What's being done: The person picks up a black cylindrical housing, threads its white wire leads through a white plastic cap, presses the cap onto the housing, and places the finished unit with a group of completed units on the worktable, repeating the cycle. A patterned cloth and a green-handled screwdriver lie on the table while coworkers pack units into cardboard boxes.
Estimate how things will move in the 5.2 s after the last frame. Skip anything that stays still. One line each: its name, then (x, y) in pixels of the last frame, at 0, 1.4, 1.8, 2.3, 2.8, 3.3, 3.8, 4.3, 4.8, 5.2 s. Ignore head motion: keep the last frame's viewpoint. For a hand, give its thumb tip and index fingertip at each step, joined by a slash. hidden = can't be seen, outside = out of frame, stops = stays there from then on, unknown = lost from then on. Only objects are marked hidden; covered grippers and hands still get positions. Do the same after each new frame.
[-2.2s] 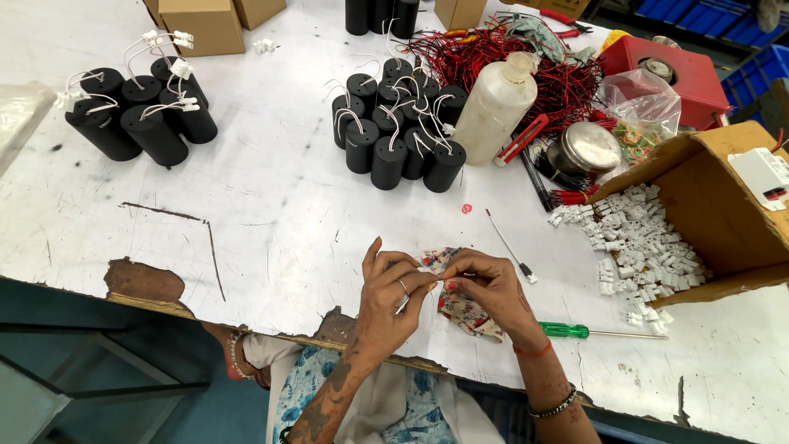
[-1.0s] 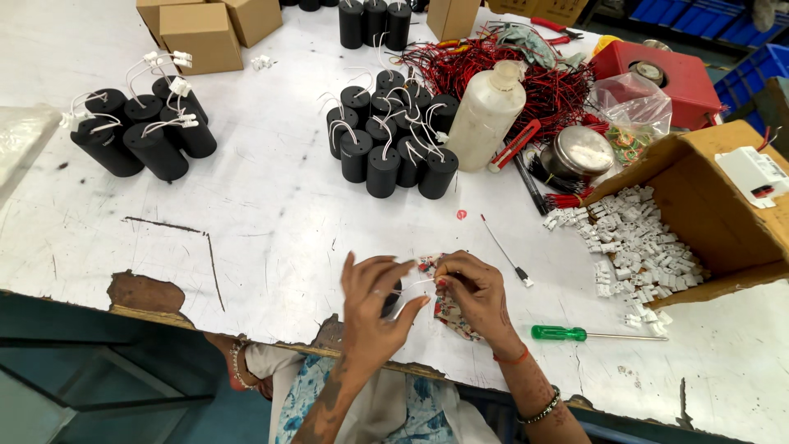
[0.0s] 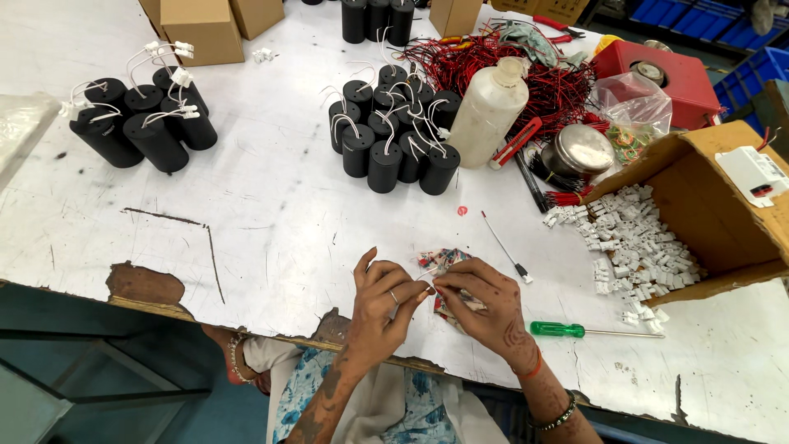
black cylindrical housing with white leads: hidden hidden hidden (390, 305) (388, 301) (375, 304) (385, 305) (389, 288) (390, 277) (394, 277)
white plastic connector cap: hidden hidden hidden hidden hidden hidden (596, 287) (448, 292) (456, 293) (455, 288)
left hand: (425, 296)/(428, 289) (422, 296)/(427, 292) (420, 295)/(425, 289) (421, 289)/(423, 282) (420, 291)/(419, 286) (405, 297)/(405, 288) (415, 295)/(419, 287) (428, 299)/(433, 292) (424, 304)/(437, 294) (430, 303)/(435, 295)
right hand: (442, 289)/(438, 277) (440, 287)/(433, 285) (436, 284)/(430, 283) (444, 273)/(437, 269) (614, 280)/(614, 274) (622, 302)/(624, 292) (595, 286)/(607, 277) (455, 300)/(444, 282) stops

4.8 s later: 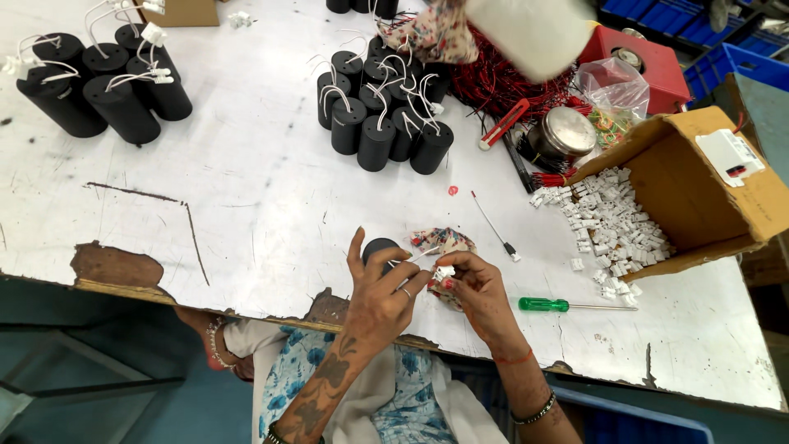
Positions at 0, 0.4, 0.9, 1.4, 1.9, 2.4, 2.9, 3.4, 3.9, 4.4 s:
black cylindrical housing with white leads: (380, 258) (385, 257) (384, 254) (381, 255) (379, 261) (397, 263) (397, 263) (389, 259) (381, 255) (143, 137)
white plastic connector cap: (444, 273) (443, 268) (447, 267) (445, 268) (442, 270) (449, 262) (448, 255) (448, 258) (450, 257) (158, 75)
left hand: (414, 284)/(427, 274) (421, 283)/(426, 275) (428, 281)/(429, 274) (422, 279)/(426, 271) (420, 285)/(427, 267) (426, 252)/(428, 231) (428, 251)/(430, 243) (425, 267)/(433, 253) (427, 273)/(435, 260) (411, 300)/(382, 223)
right hand: (445, 281)/(440, 263) (442, 277)/(437, 260) (443, 275)/(441, 258) (442, 277)/(440, 261) (439, 279)/(436, 264) (456, 264)/(448, 252) (454, 258)/(446, 245) (451, 265)/(445, 250) (448, 265)/(441, 254) (482, 256)/(479, 238)

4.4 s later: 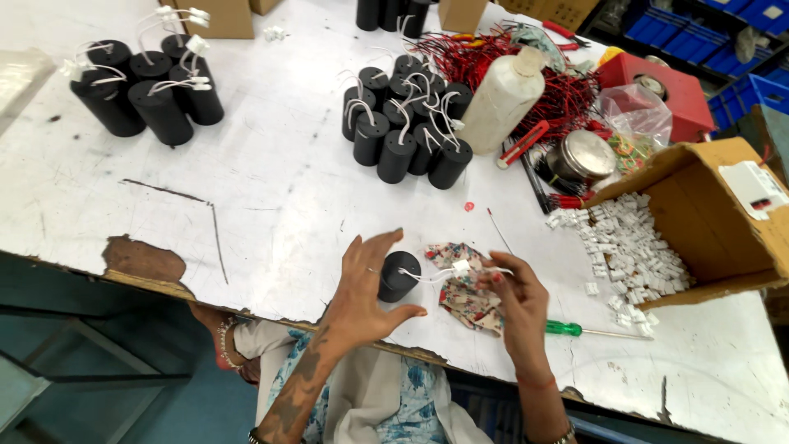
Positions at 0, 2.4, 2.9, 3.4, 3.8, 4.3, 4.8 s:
black cylindrical housing with white leads: (396, 157) (396, 157) (389, 159) (384, 176) (411, 272) (403, 287) (394, 286)
floral patterned cloth: (469, 294) (469, 294) (469, 294) (464, 292) (500, 255) (414, 242) (410, 234)
left hand: (422, 313)/(398, 234) (467, 373)/(434, 304) (403, 176)/(378, 133) (400, 190)/(379, 156) (416, 292)/(397, 254) (413, 304)/(403, 270) (410, 302)/(385, 249)
right hand: (495, 274)/(493, 255) (491, 304)/(487, 287) (503, 314)/(504, 298) (480, 292)/(484, 293) (478, 276)/(487, 267) (421, 274)/(418, 256) (410, 282)/(412, 264)

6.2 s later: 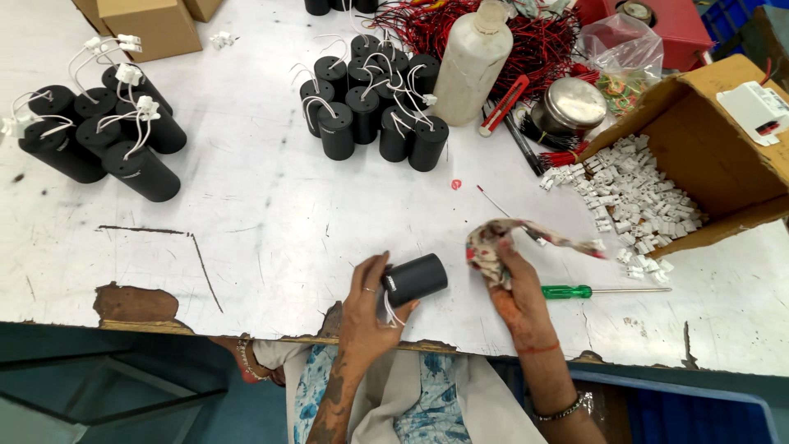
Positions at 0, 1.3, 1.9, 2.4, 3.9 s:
black cylindrical housing with white leads: (414, 279) (429, 305) (410, 283) (395, 276) (398, 271)
floral patterned cloth: (499, 248) (413, 338) (501, 239) (475, 223) (475, 223)
left hand: (413, 305)/(392, 261) (403, 306)/(409, 290) (412, 310)/(398, 254) (421, 298)/(372, 241) (436, 300)/(438, 303)
right hand: (507, 244)/(503, 235) (431, 341)/(448, 328) (486, 239)/(474, 235) (511, 239)/(524, 220) (460, 297)/(460, 289)

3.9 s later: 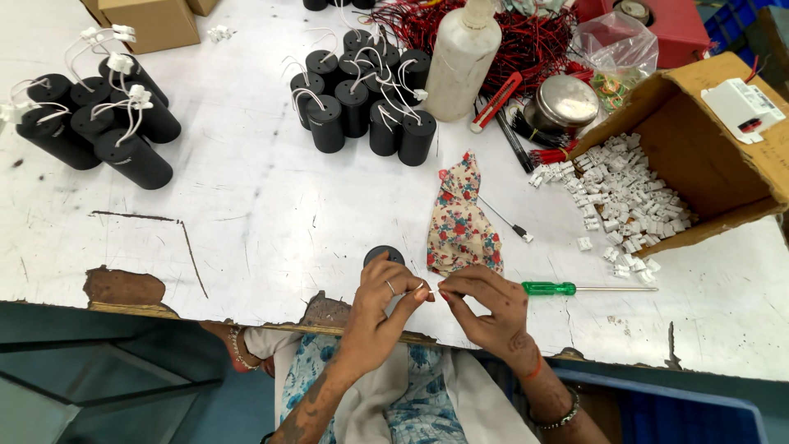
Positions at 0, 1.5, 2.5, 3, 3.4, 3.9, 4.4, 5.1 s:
black cylindrical housing with white leads: (383, 263) (397, 263) (401, 264) (398, 263) (387, 262) (389, 260) (389, 259) (387, 272)
left hand: (422, 294)/(424, 297) (428, 246)/(426, 240) (430, 251)/(430, 246) (434, 251)/(429, 241) (418, 287)/(408, 278) (420, 277)/(421, 269) (415, 274)/(419, 268) (405, 253)/(410, 244)
right hand: (447, 291)/(446, 283) (445, 238)/(443, 231) (446, 242)/(444, 242) (446, 235)/(442, 240) (452, 233)/(448, 236) (455, 250)/(447, 240) (439, 267)/(434, 258) (428, 247)/(428, 240)

